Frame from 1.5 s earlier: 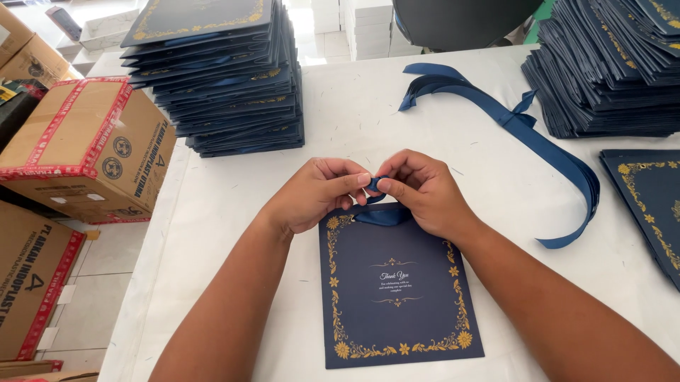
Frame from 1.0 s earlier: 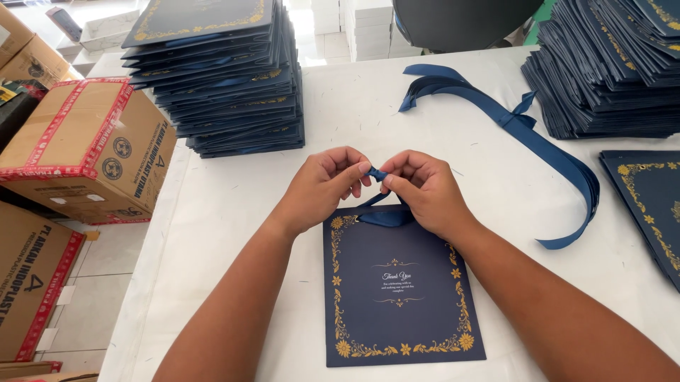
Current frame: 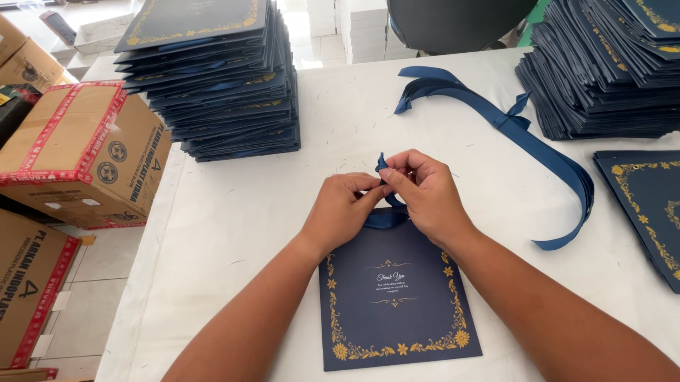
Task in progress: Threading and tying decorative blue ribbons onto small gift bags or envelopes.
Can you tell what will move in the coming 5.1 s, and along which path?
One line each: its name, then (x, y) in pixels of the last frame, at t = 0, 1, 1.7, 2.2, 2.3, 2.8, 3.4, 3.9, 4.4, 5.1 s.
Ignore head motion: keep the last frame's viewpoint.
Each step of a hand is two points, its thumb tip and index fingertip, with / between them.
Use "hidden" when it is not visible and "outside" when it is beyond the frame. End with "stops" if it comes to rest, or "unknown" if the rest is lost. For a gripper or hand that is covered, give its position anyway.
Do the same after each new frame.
navy gift bag with gold border: (396, 286) (396, 286) (396, 286) (396, 286) (396, 286) (396, 286) (396, 286) (410, 283) (461, 291) (451, 278)
blue satin ribbon: (390, 203) (385, 201) (385, 204) (384, 206) (384, 206) (384, 207) (384, 206) (409, 186) (452, 292) (466, 338)
left hand: (389, 188)/(393, 187) (378, 174)/(388, 178) (381, 176)/(388, 187) (379, 178)/(388, 185) (379, 178)/(388, 184) (382, 182)/(390, 187) (385, 184)/(393, 186) (371, 212)/(369, 202) (379, 351)/(394, 336) (367, 324)/(385, 312)
right hand: (386, 171)/(382, 173) (384, 168)/(382, 167) (376, 180)/(380, 171) (383, 176)/(387, 176) (384, 174)/(387, 175) (384, 185)/(386, 182) (391, 182)/(394, 181) (433, 131)/(434, 130) (476, 296)/(475, 261) (495, 334)/(534, 283)

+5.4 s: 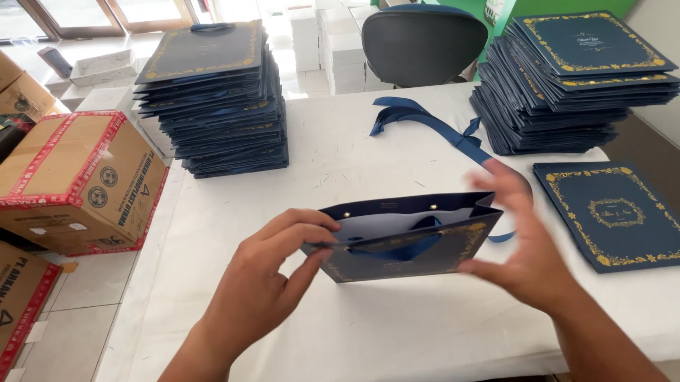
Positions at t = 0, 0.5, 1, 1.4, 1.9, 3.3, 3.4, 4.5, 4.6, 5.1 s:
navy gift bag with gold border: (404, 244) (396, 250) (358, 242) (359, 253) stops
blue satin ribbon: hidden hidden hidden (498, 172) (407, 182) (438, 190) (439, 204) (444, 200) (441, 200) (445, 210)
left hand: (327, 250)/(331, 247) (334, 220)/(332, 201) (373, 231)/(362, 188) (389, 274)/(386, 220) (365, 219)/(362, 214) (347, 215)/(352, 210) (353, 223)/(359, 218) (342, 204)/(347, 196) (340, 206)/(346, 193) (350, 209)/(351, 207)
right hand: (461, 268)/(473, 181) (393, 322)/(383, 291) (487, 167)/(503, 159) (516, 146)/(524, 155) (412, 183)/(409, 187) (365, 227)/(369, 208) (360, 212)/(356, 195) (360, 204)/(359, 205) (364, 201)/(363, 202) (356, 210)/(355, 199)

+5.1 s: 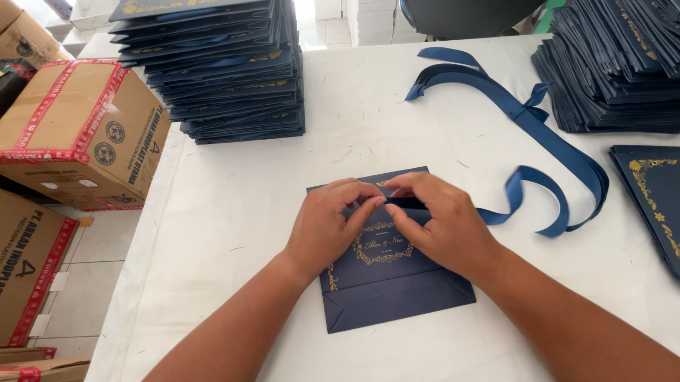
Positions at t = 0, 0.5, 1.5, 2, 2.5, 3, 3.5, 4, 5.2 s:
navy gift bag with gold border: (388, 247) (388, 247) (388, 247) (388, 247) (388, 247) (388, 247) (388, 247) (389, 248) (400, 288)
blue satin ribbon: (508, 210) (509, 218) (510, 214) (506, 211) (506, 214) (518, 216) (508, 212) (512, 208) (518, 224)
left hand: (380, 198)/(381, 195) (378, 195)/(380, 192) (382, 203)/(383, 195) (377, 206)/(385, 198) (376, 211)/(385, 206) (374, 211)/(382, 208) (382, 209)/(384, 209) (375, 207)/(364, 177) (365, 221)/(379, 225)
right hand: (389, 201)/(387, 186) (393, 202)/(392, 202) (394, 204)/(393, 206) (395, 204)/(391, 201) (389, 208)/(389, 204) (394, 212)/(387, 214) (394, 204)/(392, 210) (401, 201)/(399, 203) (397, 211)/(405, 216)

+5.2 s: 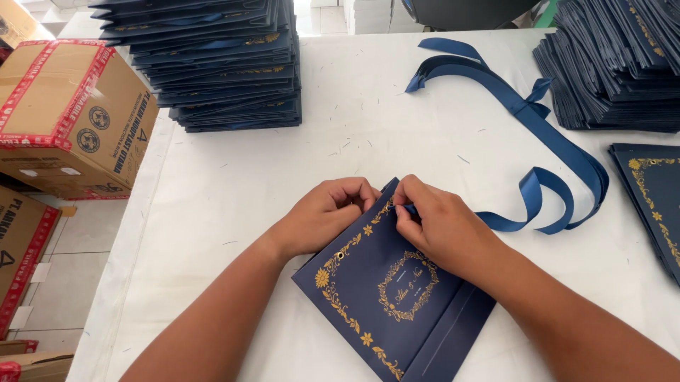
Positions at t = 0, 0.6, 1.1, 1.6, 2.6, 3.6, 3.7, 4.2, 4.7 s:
navy gift bag with gold border: (398, 284) (401, 284) (404, 288) (391, 295) (385, 297) (377, 295) (384, 295) (468, 282) (468, 282)
blue satin ribbon: (521, 221) (519, 224) (511, 214) (402, 222) (402, 226) (331, 177) (320, 171) (376, 233) (401, 249)
left hand: (364, 216)/(379, 220) (385, 214)/(376, 203) (384, 216)/(378, 191) (328, 173)/(327, 148) (349, 198)/(350, 195) (311, 127)/(321, 130) (278, 120)/(291, 117) (361, 173)/(373, 163) (398, 207)/(388, 177)
right hand: (397, 205)/(404, 211) (397, 214)/(400, 219) (388, 226)/(387, 181) (386, 233)/(397, 201) (391, 265)/(390, 201) (362, 257)/(364, 201) (378, 262)/(381, 210) (455, 187)/(445, 170) (411, 195)/(408, 197)

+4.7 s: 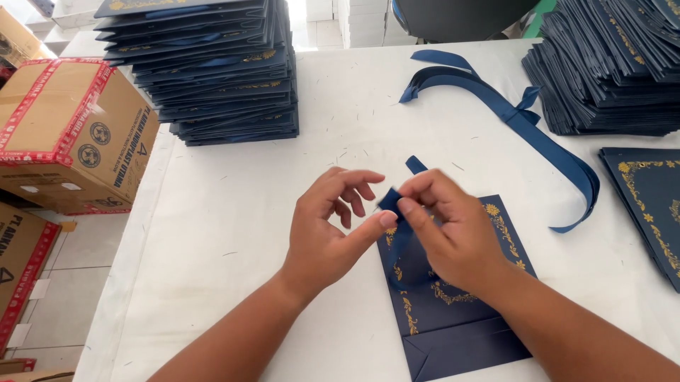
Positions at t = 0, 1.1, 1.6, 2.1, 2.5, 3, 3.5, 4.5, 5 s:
blue satin ribbon: (397, 255) (425, 265) (420, 265) (418, 268) (420, 271) (426, 276) (420, 272) (410, 266) (419, 273)
left hand: (393, 214)/(383, 185) (397, 218)/(384, 170) (383, 204)/(388, 195) (379, 201)/(379, 180) (381, 203)/(384, 197) (373, 210)/(380, 207) (379, 209)/(382, 198) (376, 203)/(377, 194) (375, 211)/(379, 208)
right hand: (406, 201)/(403, 204) (398, 197)/(390, 199) (391, 204)/(387, 193) (393, 203)/(389, 197) (394, 204)/(391, 205) (395, 207)/(389, 208) (393, 207)/(390, 200) (391, 205)/(387, 201) (388, 210)/(386, 208)

